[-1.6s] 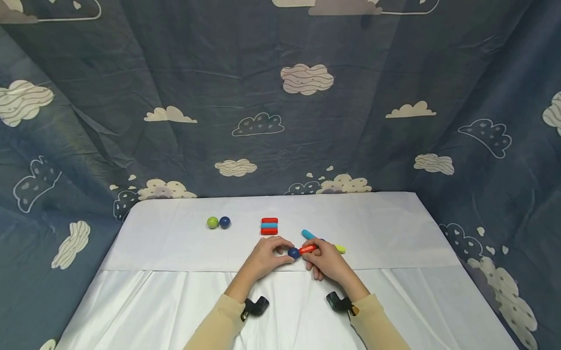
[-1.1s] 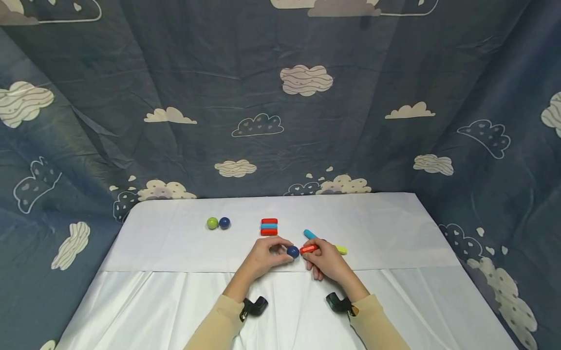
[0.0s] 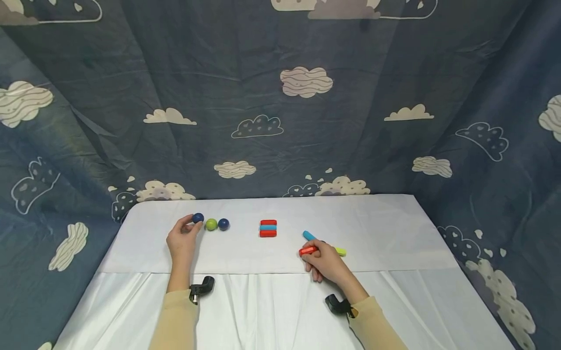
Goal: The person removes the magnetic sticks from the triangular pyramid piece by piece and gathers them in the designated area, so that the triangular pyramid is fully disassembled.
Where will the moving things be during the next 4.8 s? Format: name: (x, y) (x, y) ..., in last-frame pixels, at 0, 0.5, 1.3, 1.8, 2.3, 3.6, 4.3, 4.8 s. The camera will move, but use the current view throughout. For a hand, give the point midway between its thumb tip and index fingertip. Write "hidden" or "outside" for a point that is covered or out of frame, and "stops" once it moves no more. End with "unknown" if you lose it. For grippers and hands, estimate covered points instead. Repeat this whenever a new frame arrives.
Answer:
red magnetic stick: (308, 251) (308, 251) (308, 251) (308, 252) (302, 261) (308, 273) stops
light blue magnetic stick: (309, 236) (309, 236) (309, 236) (303, 239) (289, 252) (288, 256) (286, 252) (273, 243)
yellow-green magnetic stick: (339, 251) (339, 251) (339, 251) (331, 244) (311, 237) stops
dark blue magnetic ball: hidden hidden hidden (317, 243) (302, 247) (302, 255) stops
left hand: (206, 218) (208, 222) (196, 215) (278, 231) (293, 250) (294, 254) (291, 250) (278, 240)
right hand: (309, 252) (309, 252) (309, 252) (307, 253) (303, 263) (308, 252) stops

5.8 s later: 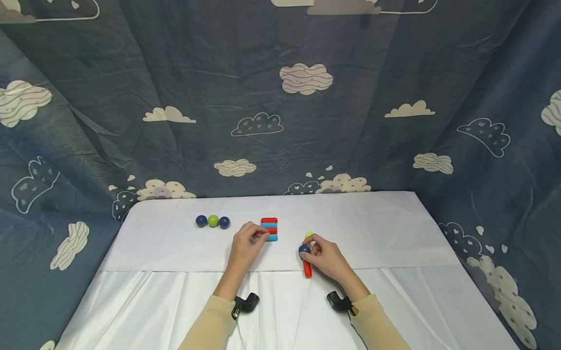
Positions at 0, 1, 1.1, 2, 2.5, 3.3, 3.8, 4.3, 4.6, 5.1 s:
red magnetic stick: (308, 268) (311, 279) (311, 279) (316, 254) (317, 253) (321, 251) (321, 251) (321, 251) (321, 251) (312, 252)
yellow-green magnetic stick: (309, 236) (291, 250) (291, 252) (290, 256) (291, 255) (277, 250) (267, 244) (269, 243) (270, 243) hidden
dark blue magnetic ball: (304, 251) (298, 264) (298, 265) (306, 256) (306, 255) (309, 251) (309, 251) (309, 251) (308, 251) (298, 250)
left hand: (278, 233) (296, 248) (296, 248) (296, 255) (296, 253) (280, 248) (272, 243) (272, 243) (275, 242) (297, 249)
right hand: (309, 249) (303, 263) (304, 262) (311, 256) (312, 254) (316, 248) (316, 248) (316, 248) (316, 248) (305, 248)

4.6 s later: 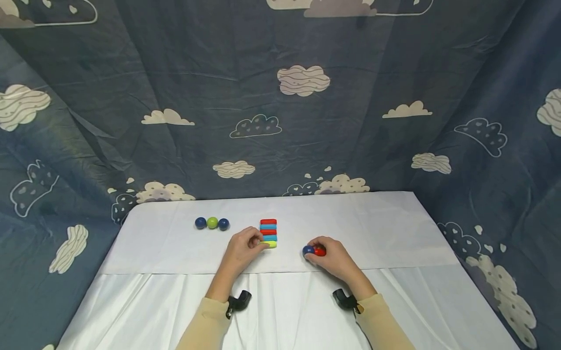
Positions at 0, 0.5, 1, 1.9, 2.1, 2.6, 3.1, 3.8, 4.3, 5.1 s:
red magnetic stick: (320, 252) (311, 253) (305, 256) (300, 249) stops
dark blue magnetic ball: (308, 252) (297, 252) (288, 255) (285, 249) (284, 249) (274, 237) (237, 220) (185, 221) stops
left hand: (274, 243) (296, 250) (297, 254) (294, 249) (294, 248) (284, 238) (246, 220) (193, 219) stops
right hand: (315, 249) (304, 249) (301, 252) (312, 248) stops

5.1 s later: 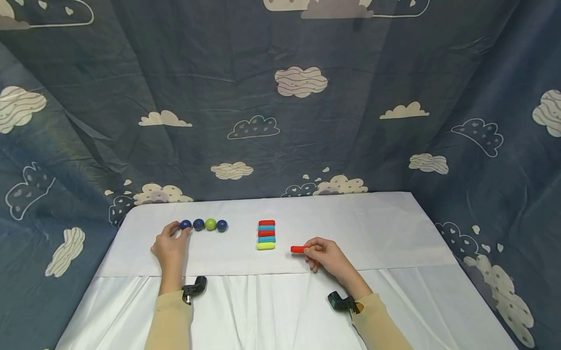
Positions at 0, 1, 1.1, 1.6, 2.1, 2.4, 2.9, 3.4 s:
red magnetic stick: (299, 250) (298, 250) (296, 251) (294, 252) (274, 252) (267, 251) stops
left hand: (190, 223) (298, 247) (299, 249) (297, 251) (278, 251) (270, 250) stops
right hand: (311, 249) (309, 250) (309, 250) (305, 251) (287, 252) (280, 252) stops

